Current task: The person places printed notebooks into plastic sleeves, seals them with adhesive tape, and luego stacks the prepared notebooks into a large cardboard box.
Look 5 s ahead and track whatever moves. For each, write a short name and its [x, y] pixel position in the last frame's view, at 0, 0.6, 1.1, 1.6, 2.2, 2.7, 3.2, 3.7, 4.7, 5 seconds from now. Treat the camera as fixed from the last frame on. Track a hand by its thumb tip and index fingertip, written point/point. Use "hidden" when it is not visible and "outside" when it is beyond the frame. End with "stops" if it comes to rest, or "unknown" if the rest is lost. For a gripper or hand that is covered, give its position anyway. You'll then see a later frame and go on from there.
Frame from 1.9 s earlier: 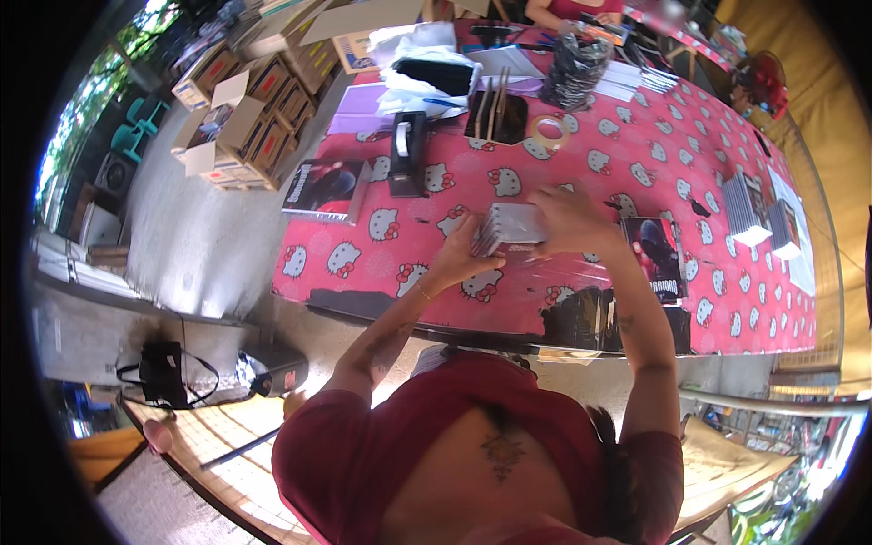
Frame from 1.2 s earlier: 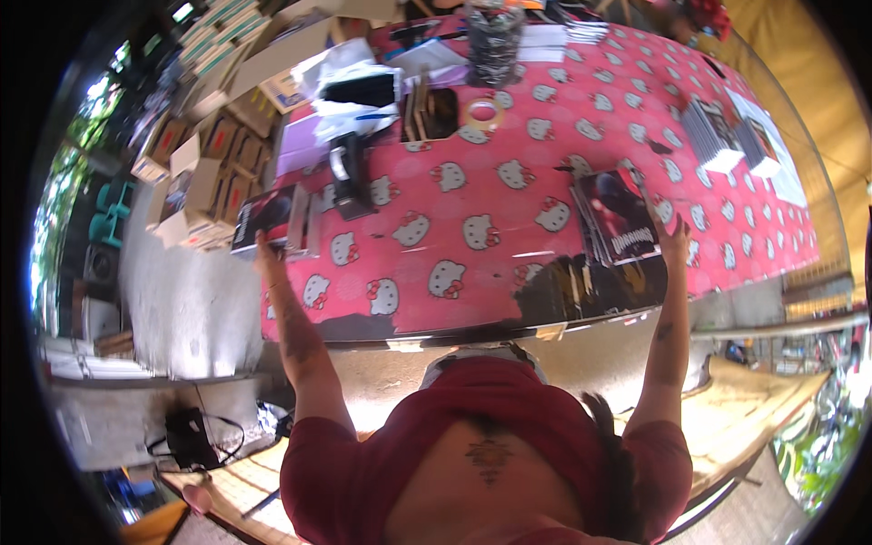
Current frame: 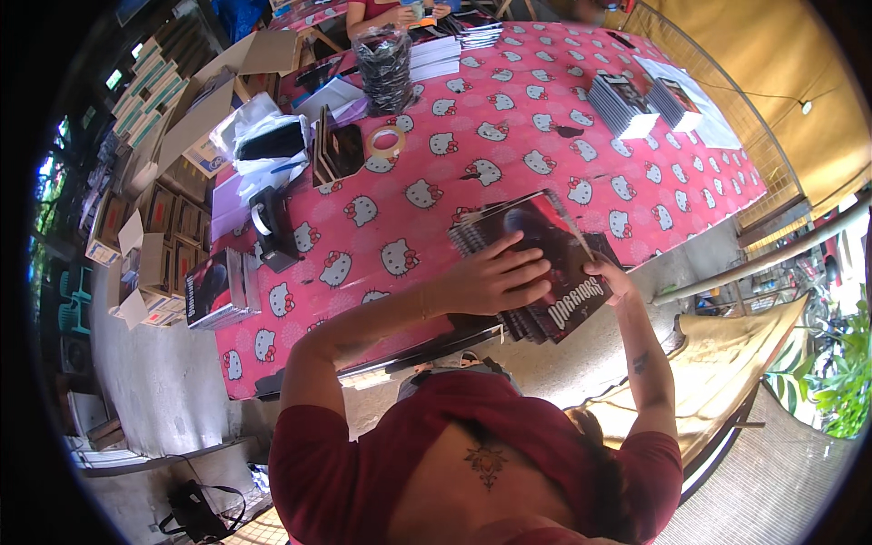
stack of dark spiral notebooks: [542, 266] [402, 271] [399, 267] [406, 270] [373, 254] [398, 238] stops
left hand: [518, 295]/[549, 285] [402, 301]/[372, 262] [398, 294]/[370, 255] [437, 289]/[405, 226] [365, 268]/[324, 245] [377, 235]/[380, 237] [384, 234]/[373, 236] [362, 253]/[361, 256] [398, 174]/[399, 165] [398, 174]/[397, 165]
right hand: [588, 260]/[563, 250] [426, 287]/[437, 220] [423, 289]/[432, 228] [428, 294]/[435, 244] [445, 286]/[440, 235] [475, 268]/[465, 214] [459, 233]/[457, 233] [458, 252]/[459, 238] [394, 289]/[397, 258] [397, 284]/[396, 257]

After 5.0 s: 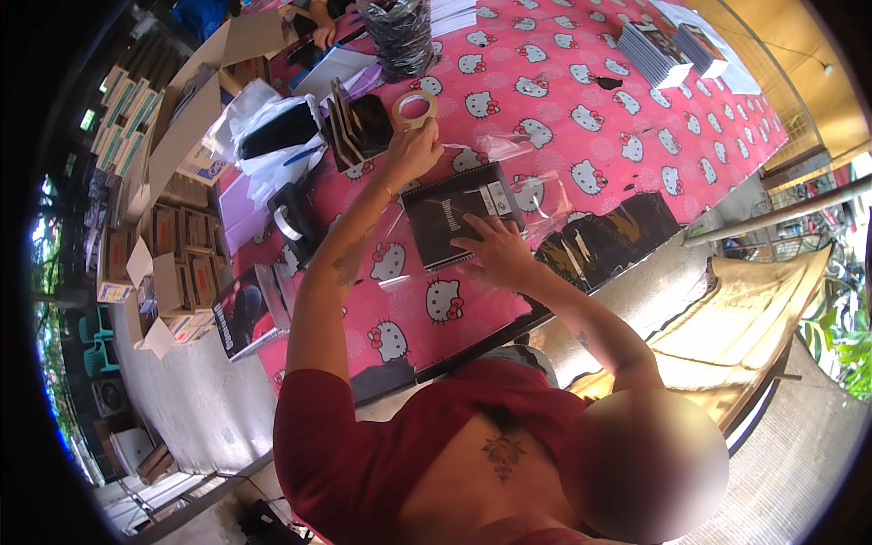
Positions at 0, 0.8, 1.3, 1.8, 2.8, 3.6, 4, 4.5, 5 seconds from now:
stack of dark spiral notebooks: [461, 215] [461, 215] [461, 215] [461, 215] [461, 215] [461, 215] [457, 207] [442, 224] [454, 219]
clear plastic sleeve: [474, 213] [463, 215] [459, 212] [456, 216] [459, 215] [466, 210] [447, 216] [432, 223] [450, 200]
left hand: [439, 145]/[436, 134] [457, 214]/[457, 204] [461, 226]/[456, 209] [301, 251]/[302, 248] [467, 218]/[447, 226] [344, 226]/[335, 215] [305, 254]/[306, 253] [357, 227]/[352, 211] [402, 186]/[408, 177]
right hand: [463, 270]/[457, 240] [508, 229]/[498, 194] [489, 253]/[478, 211] [495, 250]/[482, 207] [481, 237]/[476, 200] [513, 140]/[492, 97] [468, 244]/[452, 222] [423, 235]/[404, 198] [507, 192]/[497, 147]

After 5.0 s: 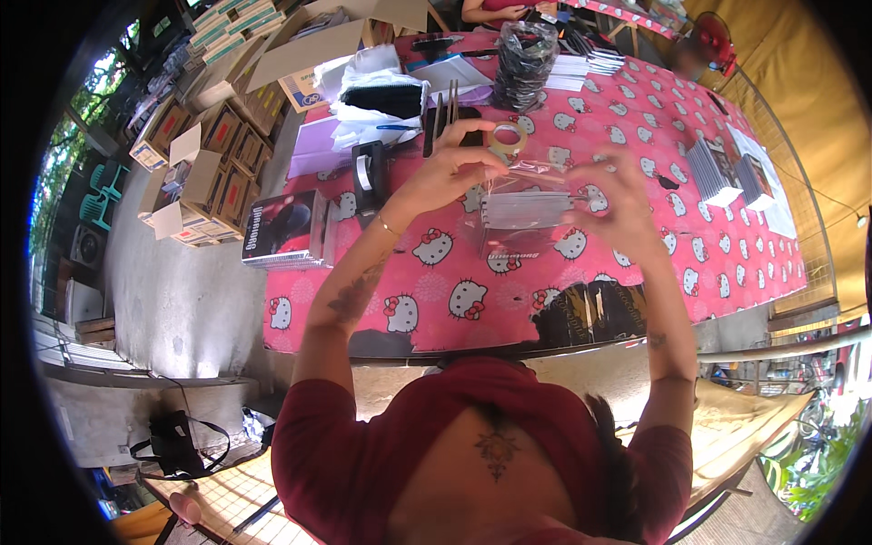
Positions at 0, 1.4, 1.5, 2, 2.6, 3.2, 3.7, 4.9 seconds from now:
clear plastic sleeve: [525, 208] [522, 224] [521, 221] [532, 214] [521, 212] [520, 227] [519, 215] [520, 217]
left hand: [497, 178]/[505, 174] [535, 200]/[540, 191] [541, 198]/[542, 172] [538, 191]/[539, 175] [509, 182]/[518, 168] [508, 224]/[514, 204] [522, 183]/[518, 183] [363, 228]/[364, 231]
right hand: [573, 218]/[580, 182] [539, 258]/[526, 224] [538, 252]/[526, 222] [521, 171]/[504, 156] [548, 180]/[531, 164] [539, 224]/[540, 210] [537, 204]/[534, 185] [540, 195]/[537, 186]

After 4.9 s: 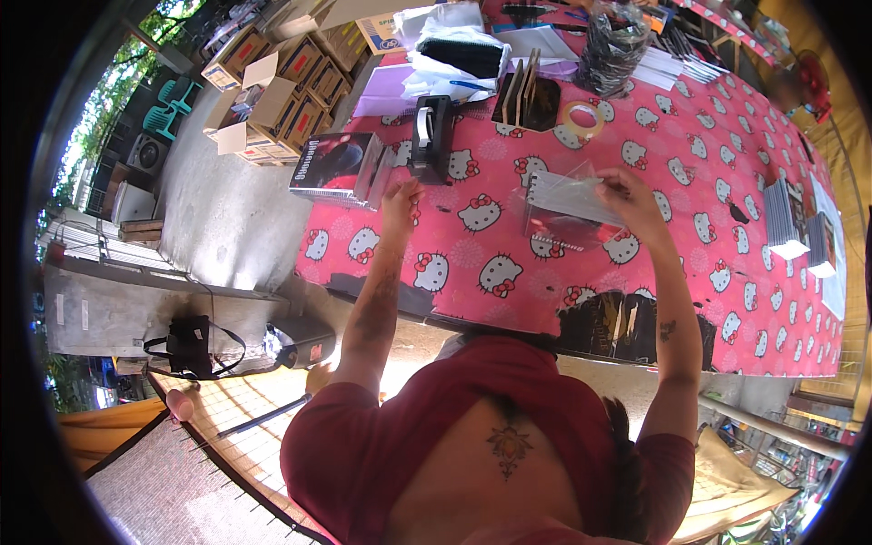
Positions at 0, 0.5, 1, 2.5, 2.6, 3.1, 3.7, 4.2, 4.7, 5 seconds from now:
stack of dark spiral notebooks: [572, 211] [572, 211] [572, 211] [589, 215] [575, 224] [575, 223] [575, 223] [575, 223] [575, 223] [551, 226]
clear plastic sleeve: [572, 206] [572, 205] [574, 206] [607, 197] [581, 209] [575, 216] [575, 216] [575, 216] [575, 216] [549, 221]
left hand: [413, 180]/[415, 183] [416, 179]/[416, 182] [411, 153]/[404, 153] [514, 236]/[500, 194] [512, 228]/[499, 186] [408, 153]/[407, 155] [422, 166]/[424, 166] [422, 178]/[416, 182] [450, 191]/[456, 180] [518, 189]/[527, 176]
right hand: [598, 188]/[598, 177] [599, 188]/[598, 178] [599, 189]/[598, 177] [611, 245]/[611, 216] [596, 241]/[606, 213] [650, 230]/[653, 205] [429, 180]/[428, 165] [432, 143]/[429, 146] [467, 255]/[463, 233] [529, 215]/[543, 190]

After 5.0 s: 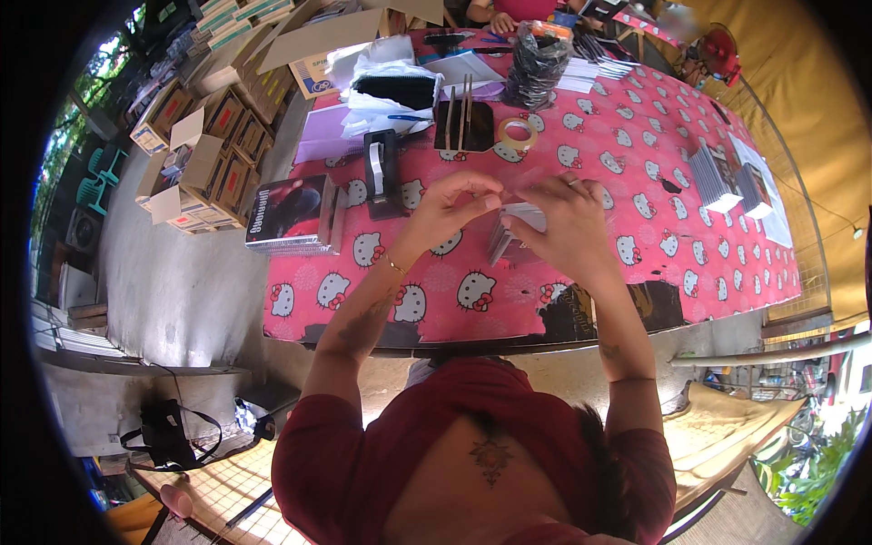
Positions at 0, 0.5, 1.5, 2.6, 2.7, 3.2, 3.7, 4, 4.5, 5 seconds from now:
stack of dark spiral notebooks: [520, 232] [541, 224] stops
clear plastic sleeve: [523, 225] [551, 224] [543, 227] [542, 215] stops
nearly empty white tape roll: [376, 162] [376, 162] [376, 162] [433, 191] [428, 229] [414, 265] [245, 396] hidden hidden hidden
black tape dispenser spool: hidden hidden hidden [432, 191] [428, 229] [411, 268] stops
left hand: [493, 201]/[499, 188] [519, 196]/[525, 191] [565, 204]/[568, 187] [414, 192]/[414, 185] [414, 234]/[415, 226] [397, 263]/[397, 263] [247, 411]/[254, 408] [280, 371]/[283, 373] [515, 152]/[516, 142] [486, 142]/[499, 134]
right hand: [512, 221]/[519, 196] [603, 235]/[625, 200] [553, 190]/[546, 177] [432, 237]/[436, 220] [437, 233]/[441, 218] [412, 258]/[415, 246] [433, 310]/[426, 304] [457, 325]/[435, 307] [553, 371]/[528, 338] [582, 267]/[606, 223]

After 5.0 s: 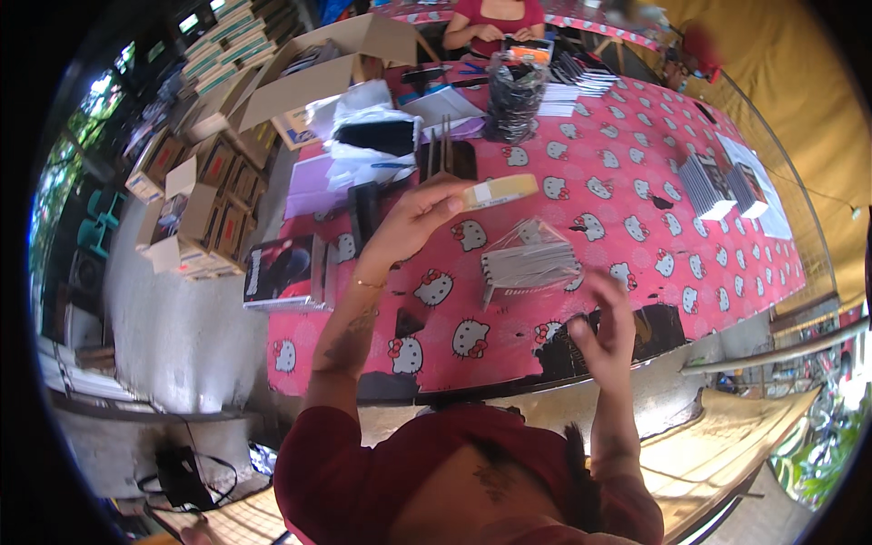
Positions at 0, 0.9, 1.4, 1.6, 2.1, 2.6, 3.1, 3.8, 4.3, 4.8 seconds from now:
full yellowish tape roll: [499, 191] [420, 303] [448, 371] [464, 349] [459, 348] [456, 350] [454, 342] [364, 205] stops
black tape dispenser spool: [410, 323] [410, 323] [410, 323] [410, 320] [455, 350] [454, 351] [454, 343] [364, 206] [366, 205] hidden
left hand: [460, 202]/[474, 189] [366, 320]/[368, 314] [410, 335]/[413, 321] [412, 326]/[408, 304] [465, 359]/[456, 334] [467, 361]/[457, 336] [469, 360]/[443, 326] [366, 220]/[362, 177] [365, 222]/[365, 182] [359, 263]/[358, 264]
right hand: [565, 323]/[588, 275] [422, 338]/[416, 316] [446, 359]/[439, 348] [469, 322]/[462, 322] [474, 317]/[466, 318] [474, 319]/[465, 319] [465, 313]/[459, 313] [362, 180]/[361, 180] [366, 182]/[367, 180] [381, 270]/[379, 265]

